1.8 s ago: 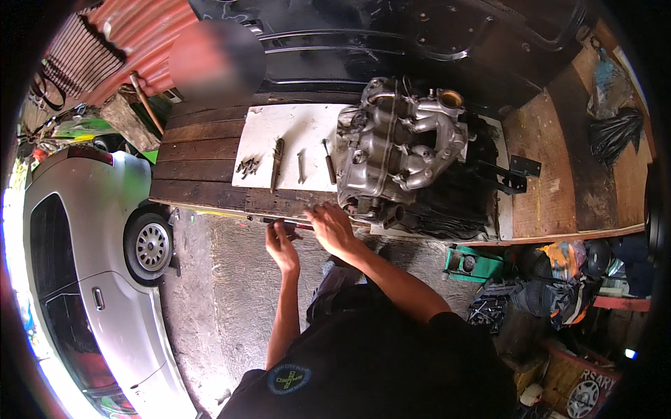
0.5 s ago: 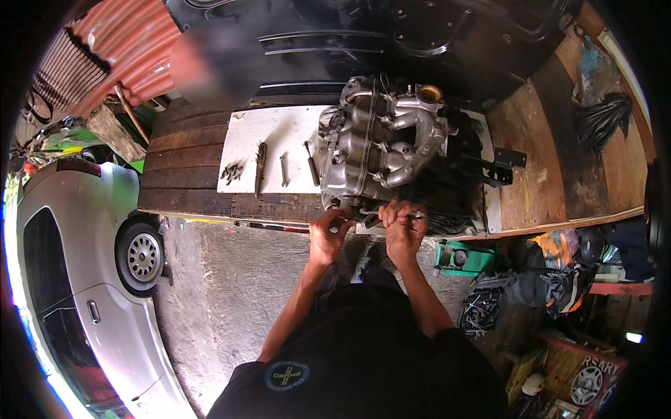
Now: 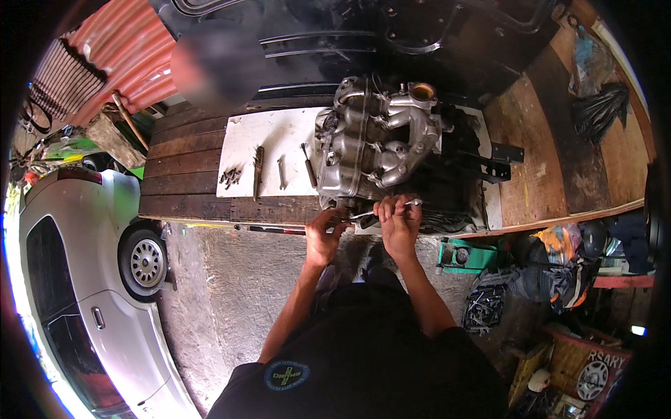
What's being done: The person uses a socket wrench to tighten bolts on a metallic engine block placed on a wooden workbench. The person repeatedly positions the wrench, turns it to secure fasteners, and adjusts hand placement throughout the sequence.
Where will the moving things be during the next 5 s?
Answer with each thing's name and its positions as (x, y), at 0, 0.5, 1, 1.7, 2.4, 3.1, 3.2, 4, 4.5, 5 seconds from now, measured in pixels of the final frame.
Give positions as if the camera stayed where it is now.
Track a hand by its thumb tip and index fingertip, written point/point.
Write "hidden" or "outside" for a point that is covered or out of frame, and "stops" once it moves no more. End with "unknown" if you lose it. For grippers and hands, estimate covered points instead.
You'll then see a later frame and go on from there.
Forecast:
silver socket wrench: (385, 209) (381, 225) (313, 214) (305, 225) (383, 216) (371, 233) (368, 236) (333, 242) (338, 254) (356, 259)
left hand: (346, 224)/(343, 213) (344, 220)/(344, 212) (316, 221)/(302, 206) (293, 235)/(293, 227) (343, 219)/(341, 213) (345, 221)/(344, 215) (347, 222)/(345, 216) (248, 243)/(248, 236) (315, 238)/(326, 233) (331, 239)/(333, 233)
right hand: (396, 206)/(399, 209) (381, 227)/(384, 230) (324, 222)/(312, 210) (291, 231)/(284, 225) (399, 221)/(396, 216) (376, 235)/(375, 239) (373, 237)/(373, 242) (319, 251)/(320, 252) (336, 262)/(332, 262) (367, 273)/(363, 274)

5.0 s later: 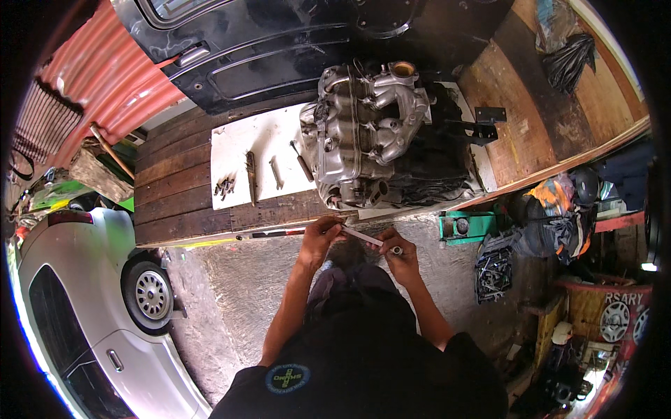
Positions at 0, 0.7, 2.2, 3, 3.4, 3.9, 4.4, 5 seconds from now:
silver socket wrench: (369, 240) (369, 220) (333, 215) (383, 207) (376, 216) (338, 219) (325, 206) (333, 215)
left hand: (339, 226)/(340, 220) (331, 216)/(326, 204) (304, 227)/(304, 220) (303, 231)/(302, 226) (308, 232)/(307, 227) (303, 234)/(302, 229) (292, 238)/(291, 225) (282, 237)/(279, 224)
right hand: (384, 250)/(380, 251) (370, 227)/(366, 224) (336, 214)/(331, 217) (388, 208)/(387, 205) (381, 223)/(380, 221) (342, 217)/(337, 221) (331, 206)/(326, 207) (336, 211)/(332, 215)

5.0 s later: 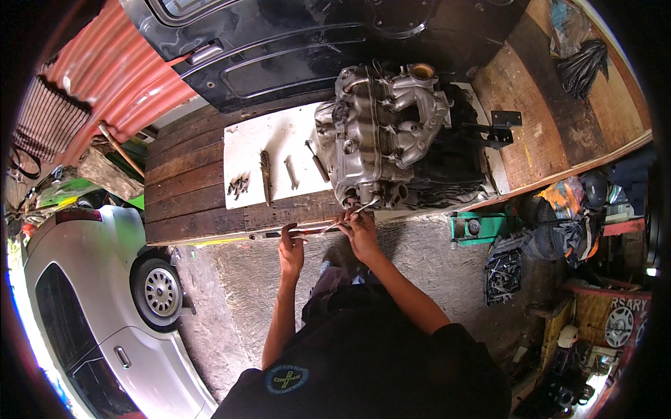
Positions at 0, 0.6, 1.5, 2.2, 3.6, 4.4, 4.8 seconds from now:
silver socket wrench: (350, 217) (407, 209) (343, 217) (359, 215) (344, 221) (375, 216) (404, 206)
right hand: (354, 214)/(349, 217) (414, 209)/(411, 207) (348, 218)/(347, 216) (355, 216)/(352, 219) (348, 221)/(348, 221) (371, 217)/(367, 218) (419, 212)/(411, 207)

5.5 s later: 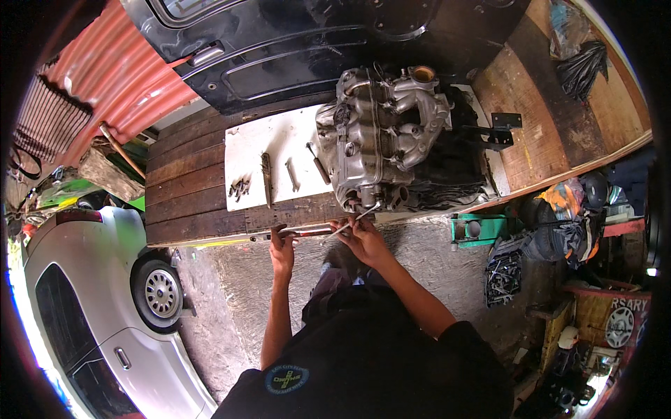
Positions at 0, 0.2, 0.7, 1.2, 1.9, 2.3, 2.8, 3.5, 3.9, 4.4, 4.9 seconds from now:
silver socket wrench: (350, 222) (344, 218) (397, 215) (388, 223) (343, 219) (371, 220) (399, 221) (356, 228) (354, 222) (347, 214) (406, 208)
left hand: (290, 236)/(284, 226) (288, 231)/(285, 221) (292, 225)/(292, 217) (305, 225)/(305, 218) (291, 224)/(290, 216) (286, 222)/(285, 214) (293, 221)/(294, 214) (289, 224)/(291, 217) (291, 219)/(293, 213) (288, 215)/(289, 209) (286, 226)/(288, 219)
right hand: (351, 226)/(350, 224) (346, 221)/(348, 220) (396, 219)/(393, 217) (392, 230)/(389, 229) (350, 219)/(345, 217) (370, 222)/(371, 217) (406, 230)/(403, 226) (354, 233)/(355, 230) (349, 230)/(351, 228) (344, 218)/(346, 218) (416, 216)/(411, 209)

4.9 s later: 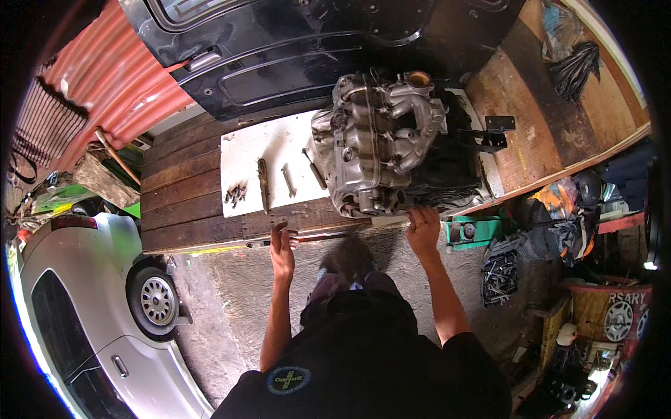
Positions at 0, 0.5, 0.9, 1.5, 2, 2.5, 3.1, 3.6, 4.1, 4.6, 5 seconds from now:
silver socket wrench: (403, 212) (364, 235) (347, 230) (354, 221) (401, 217) (356, 229) (349, 221) (404, 218) (357, 234) (348, 233) (342, 228)
right hand: (413, 219)/(408, 212) (365, 237)/(363, 233) (349, 235)/(353, 234) (353, 226)/(351, 225) (412, 225)/(407, 218) (355, 232)/(355, 232) (348, 225)/(348, 223) (417, 224)/(413, 218) (361, 233)/(360, 230) (348, 234)/(349, 232) (348, 229)/(351, 228)

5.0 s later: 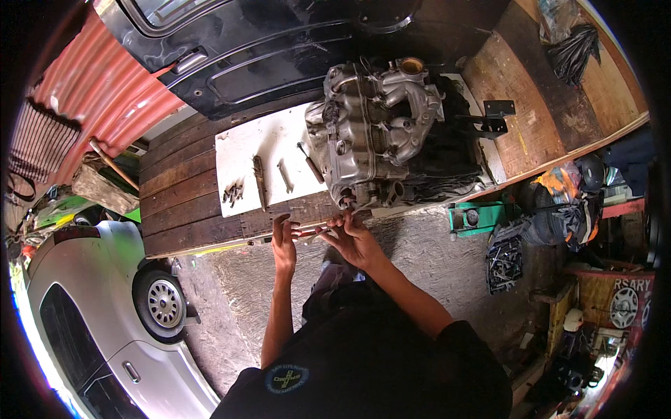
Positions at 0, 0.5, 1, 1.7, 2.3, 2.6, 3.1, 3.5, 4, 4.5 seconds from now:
silver socket wrench: (340, 223) (397, 210) (382, 222) (401, 228) (414, 221) (407, 230) (333, 270) (301, 281) (268, 231) (258, 190)
small dark bolt: hidden hidden hidden hidden (358, 212) (331, 237) (282, 278) (251, 294) (225, 241) (230, 195)
left hand: (286, 222)/(288, 215) (281, 224)/(284, 218) (288, 224)/(290, 217) (370, 206)/(369, 194) (359, 223)/(354, 218) (334, 248)/(328, 244) (287, 286)/(282, 283) (255, 300)/(254, 297) (229, 248)/(222, 243) (233, 200)/(228, 198)
right hand: (346, 224)/(349, 223) (400, 214)/(396, 208) (380, 225)/(376, 224) (398, 230)/(393, 234) (414, 221)/(410, 225) (405, 232)/(400, 237) (332, 273)/(330, 277) (301, 285)/(302, 289) (271, 234)/(271, 238) (259, 192)/(260, 196)

